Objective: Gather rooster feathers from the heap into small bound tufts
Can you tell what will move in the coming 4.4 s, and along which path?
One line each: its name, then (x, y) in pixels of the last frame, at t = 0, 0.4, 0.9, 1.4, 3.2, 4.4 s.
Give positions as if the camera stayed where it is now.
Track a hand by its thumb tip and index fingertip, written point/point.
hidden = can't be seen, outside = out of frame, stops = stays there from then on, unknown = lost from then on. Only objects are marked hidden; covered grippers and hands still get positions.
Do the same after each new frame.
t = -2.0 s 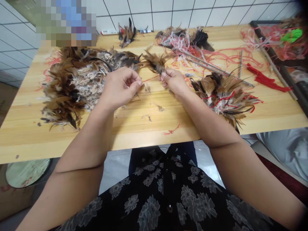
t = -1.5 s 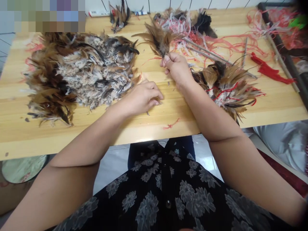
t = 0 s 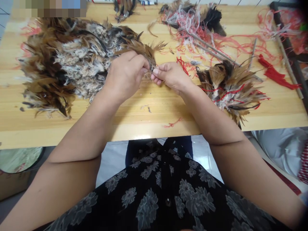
brown rooster feather tuft: (144, 53) (145, 53) (148, 54) (156, 34) (155, 33) (153, 36)
left hand: (151, 70)/(146, 73) (153, 71)/(147, 75) (153, 69)/(150, 72) (153, 63)/(144, 67) (151, 69)/(147, 72) (151, 71)/(147, 74)
right hand: (144, 72)/(152, 77) (144, 72)/(151, 78) (148, 71)/(154, 78) (153, 66)/(158, 69) (153, 69)/(163, 65) (159, 54)/(166, 62)

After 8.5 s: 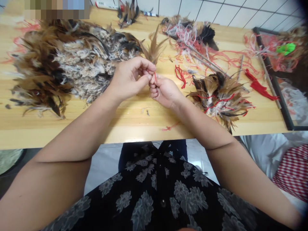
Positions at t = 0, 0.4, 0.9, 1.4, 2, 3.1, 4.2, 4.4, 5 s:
brown rooster feather tuft: (153, 51) (151, 51) (148, 49) (152, 50) (154, 51) (155, 52) (147, 60) (148, 60) (151, 71)
red binding string: (154, 77) (153, 78) (150, 67) (147, 66) (154, 71) (153, 69) (149, 68) (150, 69) (151, 73)
left hand: (156, 77)/(153, 70) (161, 77)/(154, 72) (152, 72)/(146, 72) (153, 66)/(145, 64) (155, 73)/(144, 69) (151, 68)/(147, 68) (144, 73)/(139, 64) (145, 75)/(141, 65) (158, 73)/(145, 71)
right hand: (148, 78)/(152, 80) (149, 74)/(150, 81) (144, 66)/(151, 81) (149, 72)/(151, 80) (150, 72)/(153, 78) (150, 68)/(153, 80) (148, 64)/(156, 74) (151, 66)/(155, 67) (154, 73)/(151, 73)

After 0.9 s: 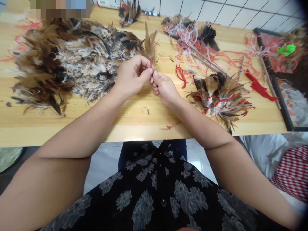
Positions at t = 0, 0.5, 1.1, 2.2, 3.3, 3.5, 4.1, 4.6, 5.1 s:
brown rooster feather tuft: (150, 49) (153, 49) (156, 51) (156, 52) (148, 60) (149, 60) (152, 71) (152, 77) (156, 75)
red binding string: (152, 66) (148, 66) (155, 70) (154, 68) (150, 68) (151, 68) (152, 72) stops
left hand: (153, 72)/(147, 71) (154, 66)/(146, 64) (156, 72)/(145, 68) (152, 68)/(148, 68) (145, 72)/(140, 63) (146, 75)/(142, 65) (160, 72)/(146, 71) (162, 69)/(144, 73) (158, 72)/(145, 75)
right hand: (145, 66)/(152, 80) (150, 72)/(152, 79) (151, 71)/(155, 78) (151, 68)/(154, 79) (149, 64)/(157, 73) (152, 66)/(156, 66) (155, 73)/(152, 73) (157, 76)/(154, 75) (156, 75)/(157, 77)

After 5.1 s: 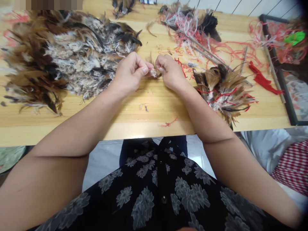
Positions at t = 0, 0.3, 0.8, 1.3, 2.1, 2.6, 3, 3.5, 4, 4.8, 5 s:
brown rooster feather tuft: (153, 69) (151, 70) (150, 69) (150, 70) (150, 71) (148, 70) (149, 68) (149, 68) (150, 68) (149, 64) (149, 65)
red binding string: (152, 67) (152, 67) (150, 70) (149, 74) (150, 74) (150, 76) (151, 76) (150, 76) (150, 76) (147, 73) (149, 71)
left hand: (155, 66)/(142, 70) (154, 63)/(140, 67) (155, 61)/(139, 69) (156, 67)/(139, 70) (154, 64)/(140, 71) (156, 74)/(140, 71) (153, 78)/(149, 76) (153, 77)/(147, 77) (153, 76)/(146, 76) (153, 70)/(140, 71) (154, 70)/(140, 69)
right hand: (154, 70)/(155, 72) (156, 69)/(156, 70) (152, 72)/(152, 75) (151, 78)/(152, 81) (151, 76)/(152, 83) (148, 78)/(151, 80) (152, 74)/(149, 80) (154, 71)/(148, 73) (152, 75)/(147, 76) (150, 71)/(146, 74) (151, 69)/(147, 71)

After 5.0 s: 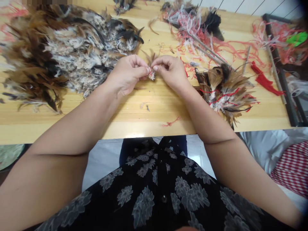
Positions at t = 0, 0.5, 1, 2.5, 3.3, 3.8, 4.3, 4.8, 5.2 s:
brown rooster feather tuft: (151, 64) (152, 72) (153, 75) (152, 75) (154, 50) (187, 69) (216, 85) hidden hidden
red binding string: (151, 70) (151, 69) (153, 70) (153, 72) (157, 72) hidden hidden hidden hidden
left hand: (156, 69)/(142, 67) (163, 70)/(145, 65) (158, 72)/(148, 66) (158, 69)/(149, 73) (162, 75)/(153, 68) unknown

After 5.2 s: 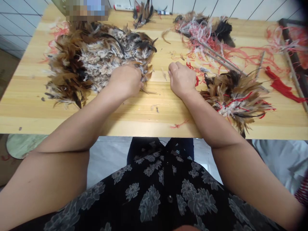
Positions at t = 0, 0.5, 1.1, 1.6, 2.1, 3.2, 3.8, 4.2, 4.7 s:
brown feather with grey base: hidden (145, 58) (144, 58) (148, 59) (148, 59) (142, 63) (149, 69) (145, 67) (148, 70)
small dark feather: hidden (151, 74) (158, 77) (157, 78) (161, 73) (160, 73) (164, 66) (161, 73) (158, 68)
thin brown feather: (149, 92) (149, 92) (149, 92) (149, 92) (149, 92) (160, 65) (167, 73) (166, 75) (163, 66)
left hand: (151, 84)/(136, 80) (157, 71)/(141, 73) (157, 72)/(144, 76) (159, 74)/(147, 78) (158, 79)/(149, 79) (161, 70)/(148, 74) (165, 81)/(152, 80) (163, 77)/(152, 70) (163, 79)/(153, 82)
right hand: (167, 71)/(165, 72) (157, 78)/(154, 79) (146, 80)/(156, 86) (144, 81)/(155, 86) (151, 73)/(156, 82) (148, 71)/(157, 81) (153, 60)/(157, 76) (152, 61)/(157, 74) (148, 73)/(157, 77)

